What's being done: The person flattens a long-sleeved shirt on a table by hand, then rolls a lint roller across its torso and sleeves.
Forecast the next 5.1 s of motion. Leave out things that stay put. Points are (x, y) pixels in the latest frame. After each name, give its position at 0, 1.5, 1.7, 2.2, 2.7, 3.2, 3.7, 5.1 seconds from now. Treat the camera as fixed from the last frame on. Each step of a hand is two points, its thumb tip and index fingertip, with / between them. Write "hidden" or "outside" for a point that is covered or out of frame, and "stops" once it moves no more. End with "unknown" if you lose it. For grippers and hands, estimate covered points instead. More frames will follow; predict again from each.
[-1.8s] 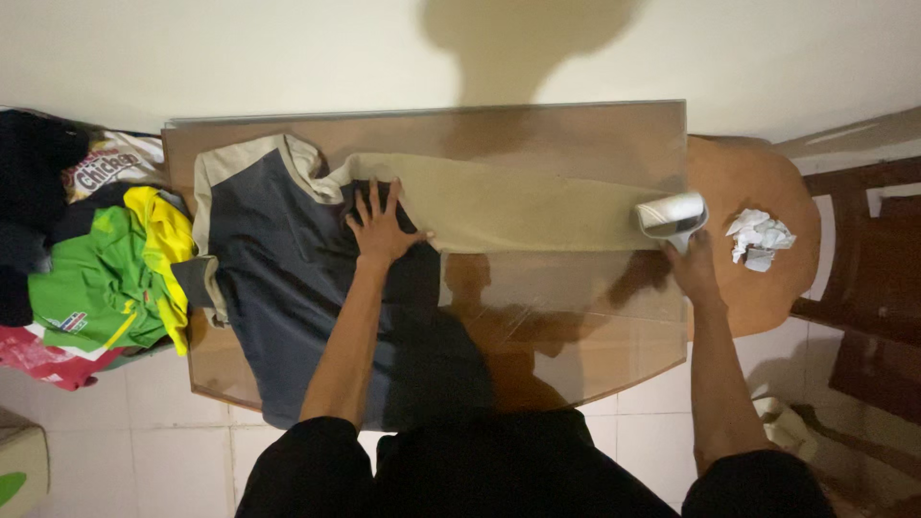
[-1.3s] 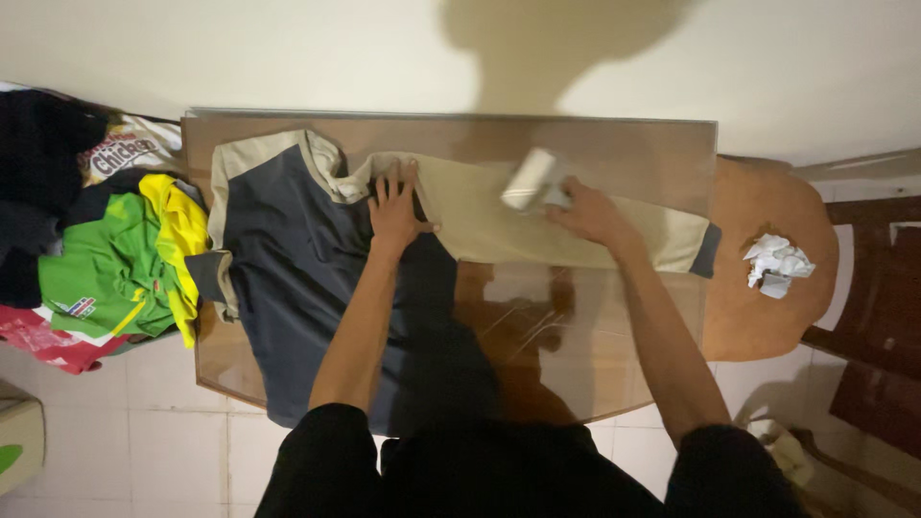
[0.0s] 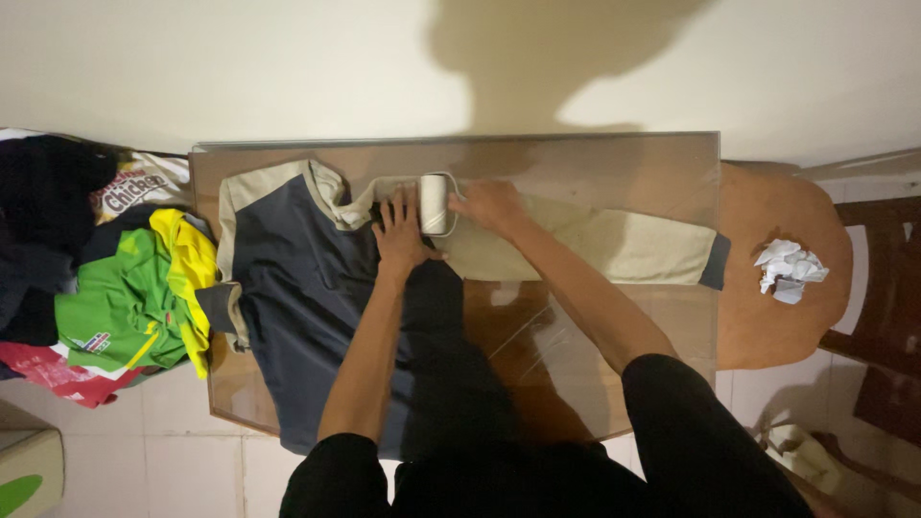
white lint roller: (435, 204) (536, 224) (533, 221) (558, 233) (603, 240) (611, 242) (650, 252) (737, 277)
left hand: (442, 262)/(410, 186) (459, 270)/(431, 197) (501, 264)/(491, 199) (502, 278)/(482, 207) (502, 276)/(484, 207) (561, 290)/(562, 222) (567, 296)/(565, 222) (560, 287)/(554, 220)
right hand: (449, 199)/(476, 207) (556, 229)/(574, 229) (555, 230)/(565, 216) (578, 234)/(597, 241) (625, 243)/(643, 247) (636, 244)/(656, 259) (678, 254)/(694, 271) (766, 280)/(785, 298)

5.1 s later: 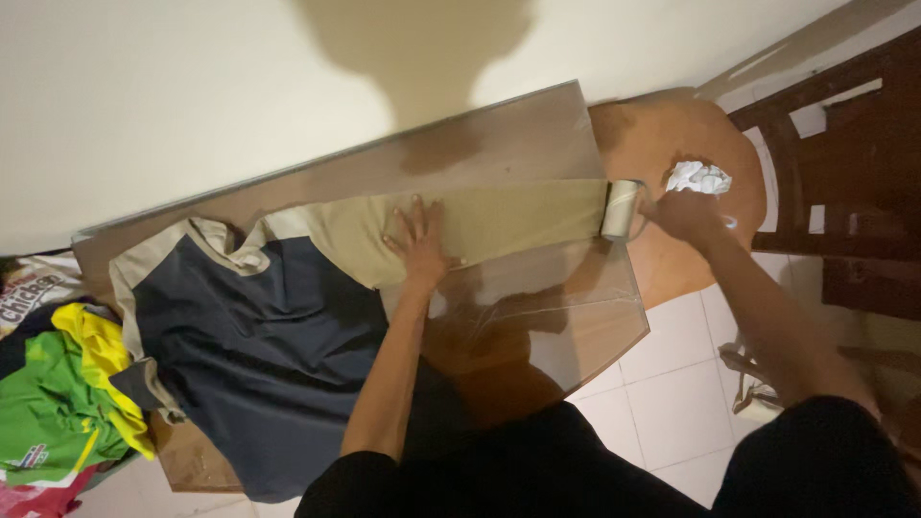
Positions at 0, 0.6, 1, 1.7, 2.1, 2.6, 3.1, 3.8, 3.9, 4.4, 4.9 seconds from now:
white lint roller: (622, 209) (448, 228) (345, 247) (372, 243) (383, 242) (425, 234) (456, 229) (489, 222) (492, 222) (523, 216) (555, 215)
left hand: (462, 267)/(434, 206) (361, 285)/(320, 237) (366, 299)/(315, 238) (365, 300)/(311, 236) (392, 279)/(357, 224) (390, 290)/(351, 227) (410, 283)/(385, 221) (437, 273)/(411, 209) stops
right hand: (643, 203)/(669, 215) (465, 224)/(499, 224) (356, 241)/(392, 246) (386, 235)/(413, 236) (394, 238)/(430, 239) (440, 225)/(478, 232) (470, 225)/(500, 226) (507, 221)/(526, 217) (513, 218)/(540, 221) (543, 214)/(566, 218) (577, 212)/(599, 215)

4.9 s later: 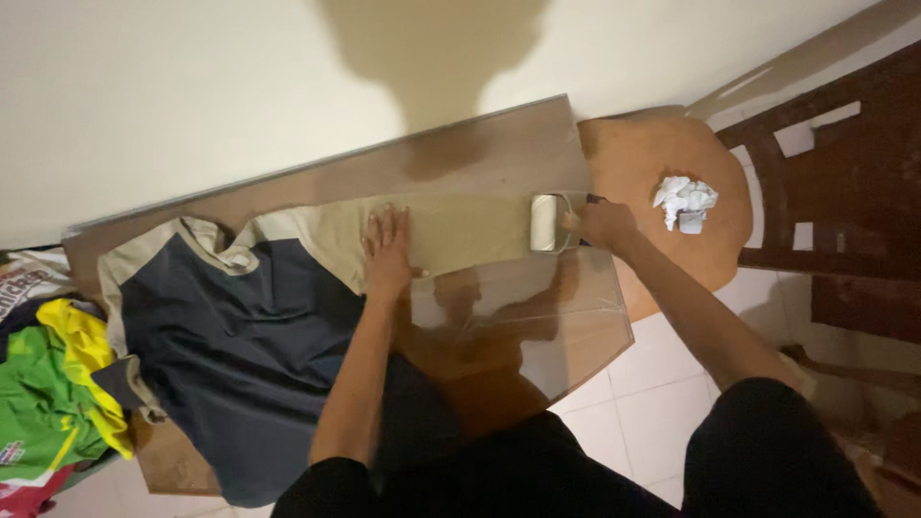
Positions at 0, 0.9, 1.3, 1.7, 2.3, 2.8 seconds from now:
white lint roller: (544, 223) (594, 219) (614, 214) (485, 226) (351, 263) (377, 261)
left hand: (425, 276)/(403, 209) (426, 277)/(401, 208) (420, 266)/(398, 216) (356, 292)/(330, 257) (358, 299)/(324, 256) (354, 302)/(326, 257)
right hand: (565, 220)/(588, 224) (613, 219)/(641, 227) (632, 214)/(629, 197) (507, 224)/(531, 230) (362, 254)/(398, 254) (390, 258)/(417, 247)

